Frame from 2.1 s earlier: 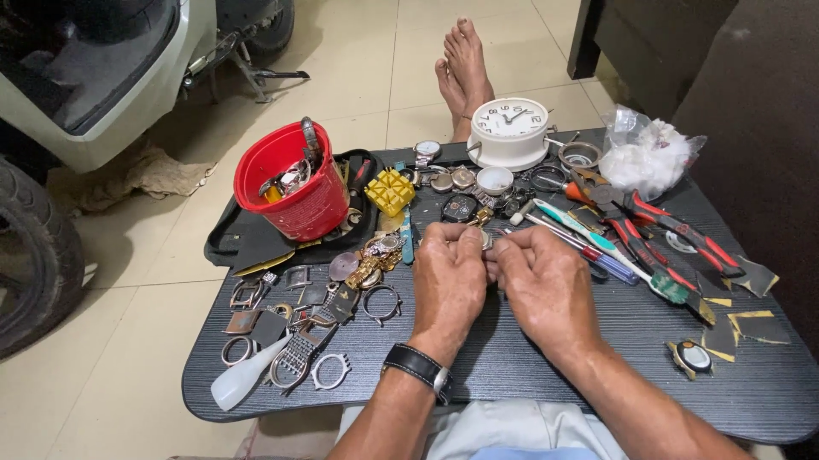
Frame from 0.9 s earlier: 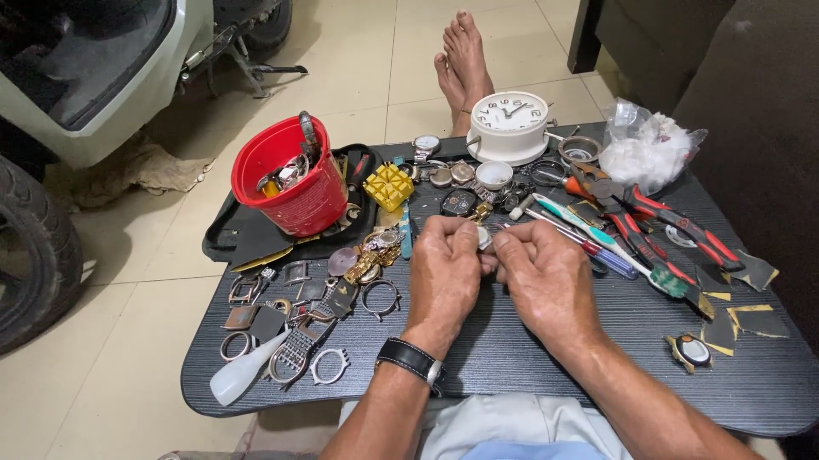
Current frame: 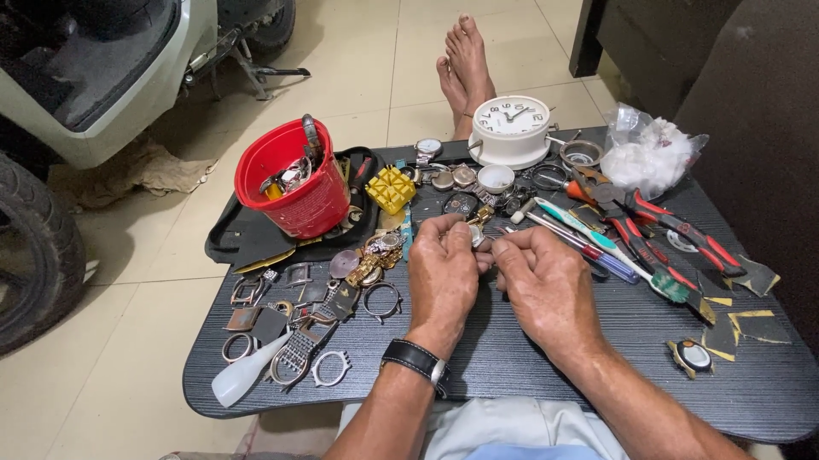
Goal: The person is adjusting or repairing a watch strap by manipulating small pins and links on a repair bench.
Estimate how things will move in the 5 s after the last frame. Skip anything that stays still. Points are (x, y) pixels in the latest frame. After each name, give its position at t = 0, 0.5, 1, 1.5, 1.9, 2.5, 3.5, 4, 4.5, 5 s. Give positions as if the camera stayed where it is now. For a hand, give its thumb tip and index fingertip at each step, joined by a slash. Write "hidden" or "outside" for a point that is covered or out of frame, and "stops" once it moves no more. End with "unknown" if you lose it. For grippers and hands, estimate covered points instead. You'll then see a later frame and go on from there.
small silver wristwatch: (476, 236) (480, 233) (484, 238) (477, 233) (482, 233) (485, 237) (479, 232) (480, 230) (480, 232) (494, 232)
left hand: (458, 227)/(461, 221) (466, 225)/(464, 225) (466, 228)/(473, 233) (466, 223)/(468, 228) (471, 231)/(481, 233) (465, 231)/(481, 233) (461, 228)/(468, 230) (462, 227)/(468, 227) (466, 226)/(469, 229) (478, 235)/(487, 241)

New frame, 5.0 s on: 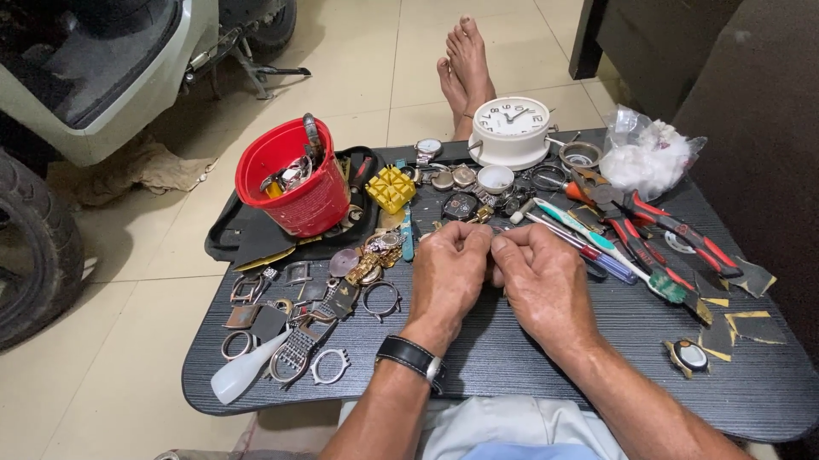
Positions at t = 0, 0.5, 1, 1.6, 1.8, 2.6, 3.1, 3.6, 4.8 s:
left hand: (478, 235)/(487, 241) (477, 230)/(487, 239) (469, 229)/(481, 238) (462, 230)/(478, 238) (462, 229)/(474, 233) (460, 231)/(473, 235) (462, 230)/(476, 236) (465, 229)/(476, 234) (469, 231)/(471, 230)

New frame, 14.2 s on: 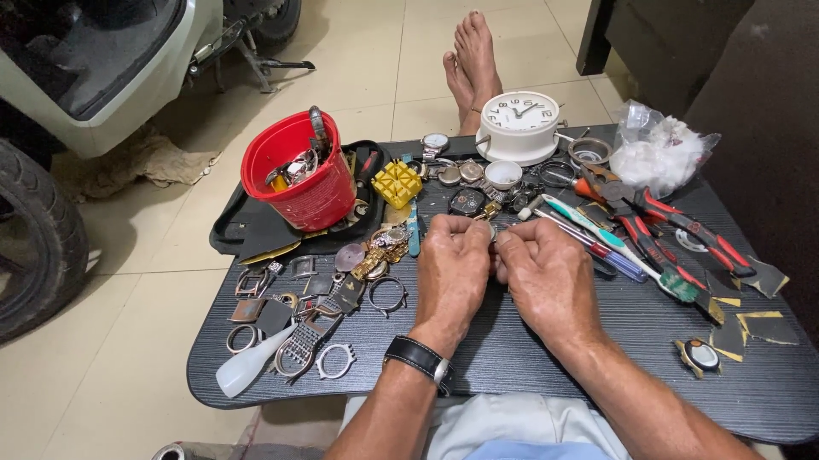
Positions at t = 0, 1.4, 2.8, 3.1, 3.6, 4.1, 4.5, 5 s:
left hand: (481, 230)/(479, 231) (474, 218)/(478, 221) stops

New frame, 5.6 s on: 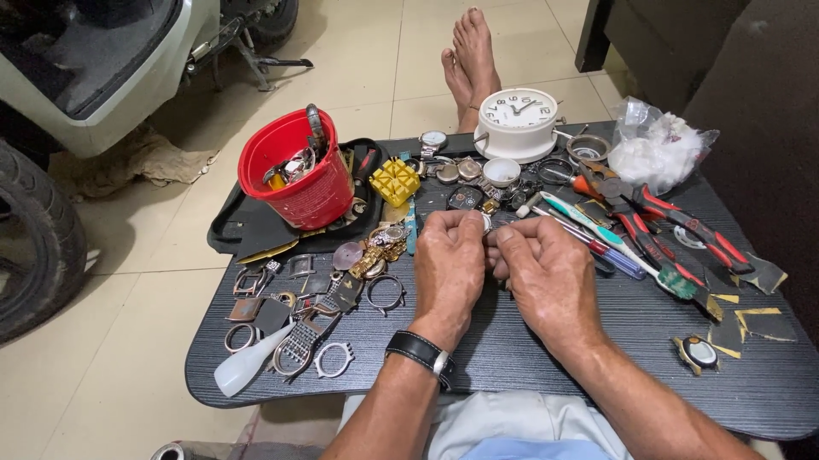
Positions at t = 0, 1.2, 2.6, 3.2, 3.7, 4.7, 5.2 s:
left hand: (473, 218)/(476, 222) (479, 222)/(480, 224) (470, 216)/(471, 217) (484, 218)/(492, 229) (479, 225)/(486, 224) stops

